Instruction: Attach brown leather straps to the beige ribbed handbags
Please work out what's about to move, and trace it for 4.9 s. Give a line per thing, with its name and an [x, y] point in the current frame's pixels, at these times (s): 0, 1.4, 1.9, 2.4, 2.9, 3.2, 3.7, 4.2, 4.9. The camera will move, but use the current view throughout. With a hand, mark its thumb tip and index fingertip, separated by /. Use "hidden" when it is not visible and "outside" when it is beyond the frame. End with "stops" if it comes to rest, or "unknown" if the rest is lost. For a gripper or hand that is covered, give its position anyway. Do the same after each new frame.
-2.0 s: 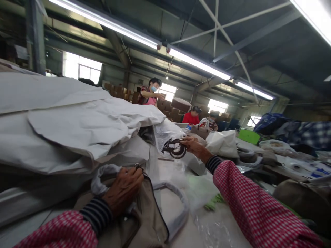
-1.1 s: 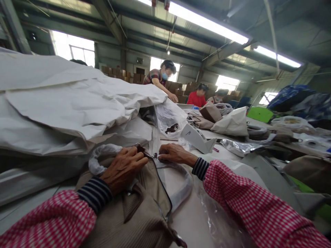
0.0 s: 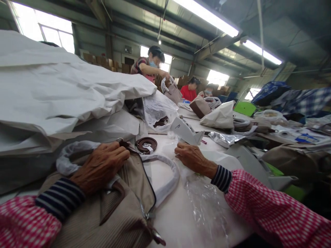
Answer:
beige ribbed handbag: [106, 207] [108, 213] [106, 211] [103, 214] [101, 219] [102, 221] [99, 227] [102, 226] [92, 242]
coiled brown leather strap: [146, 145] [146, 145] [145, 145] [143, 145] [144, 143] [143, 151] [146, 153] [145, 152] [142, 154]
left hand: [125, 158]/[123, 164] [126, 157]/[124, 163] [125, 161]/[121, 168] [124, 163]/[120, 171] [125, 164]/[120, 170] [126, 164]/[121, 170] [126, 164]/[121, 169] [123, 165]/[121, 168] [118, 161]/[114, 166]
right hand: [177, 156]/[178, 157] [150, 174]/[156, 174] [154, 144]/[153, 148] [144, 152]/[144, 155] [149, 152]/[150, 153] [139, 169]/[142, 170] [154, 170]/[160, 173] [144, 166]/[141, 160] [133, 170]/[133, 177]

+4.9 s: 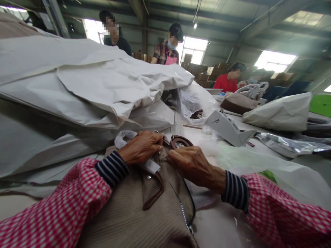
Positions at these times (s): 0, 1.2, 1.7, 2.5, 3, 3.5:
coiled brown leather strap: [180, 144] [173, 143] [175, 143] [176, 142] stops
left hand: [161, 147]/[157, 150] [160, 147]/[158, 149] [160, 147]/[157, 150] [155, 150]/[156, 149] unknown
right hand: [173, 157]/[174, 164] [168, 159]/[171, 171] [169, 158]/[171, 169] [158, 162]/[159, 156] [154, 149]/[156, 145] [157, 150]/[162, 153]

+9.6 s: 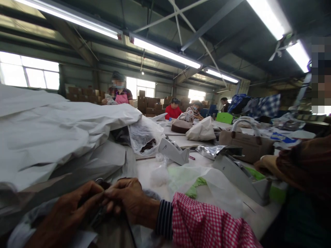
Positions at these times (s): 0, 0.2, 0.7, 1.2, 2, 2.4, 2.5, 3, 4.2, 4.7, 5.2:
beige ribbed handbag: [111, 236] outside outside outside outside outside outside outside outside outside outside
coiled brown leather strap: hidden [108, 201] [123, 196] [117, 207] hidden hidden hidden hidden hidden hidden hidden
left hand: [106, 192]/[103, 200] [109, 189]/[107, 193] outside/[103, 247] outside/[79, 244] [66, 230]/[54, 243] [88, 200]/[86, 176] [76, 202]/[66, 167] [87, 222]/[103, 214] [114, 175]/[108, 178] [110, 171]/[103, 179] unknown
right hand: [103, 191]/[107, 196] [108, 187]/[112, 192] [133, 210]/[128, 196] [134, 203]/[128, 207] outside outside [110, 235]/[103, 239] [130, 199]/[125, 204] [118, 203]/[115, 201] outside outside

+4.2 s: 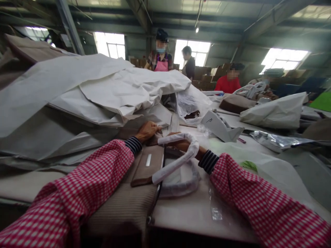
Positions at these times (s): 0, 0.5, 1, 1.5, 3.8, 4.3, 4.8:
beige ribbed handbag: [132, 186] [136, 172] [124, 165] [123, 162] [214, 74] [217, 99] [217, 99]
left hand: [163, 128]/[159, 130] [161, 124]/[156, 129] [142, 246]/[159, 239] [134, 216]/[144, 224] [159, 102]/[157, 83] [157, 142]/[159, 138] [139, 125]/[145, 120]
right hand: [167, 145]/[164, 144] [159, 215]/[154, 212] [154, 225]/[163, 229] [147, 208]/[148, 213] [259, 39]/[251, 49] [186, 114]/[189, 113] [158, 129]/[157, 120]

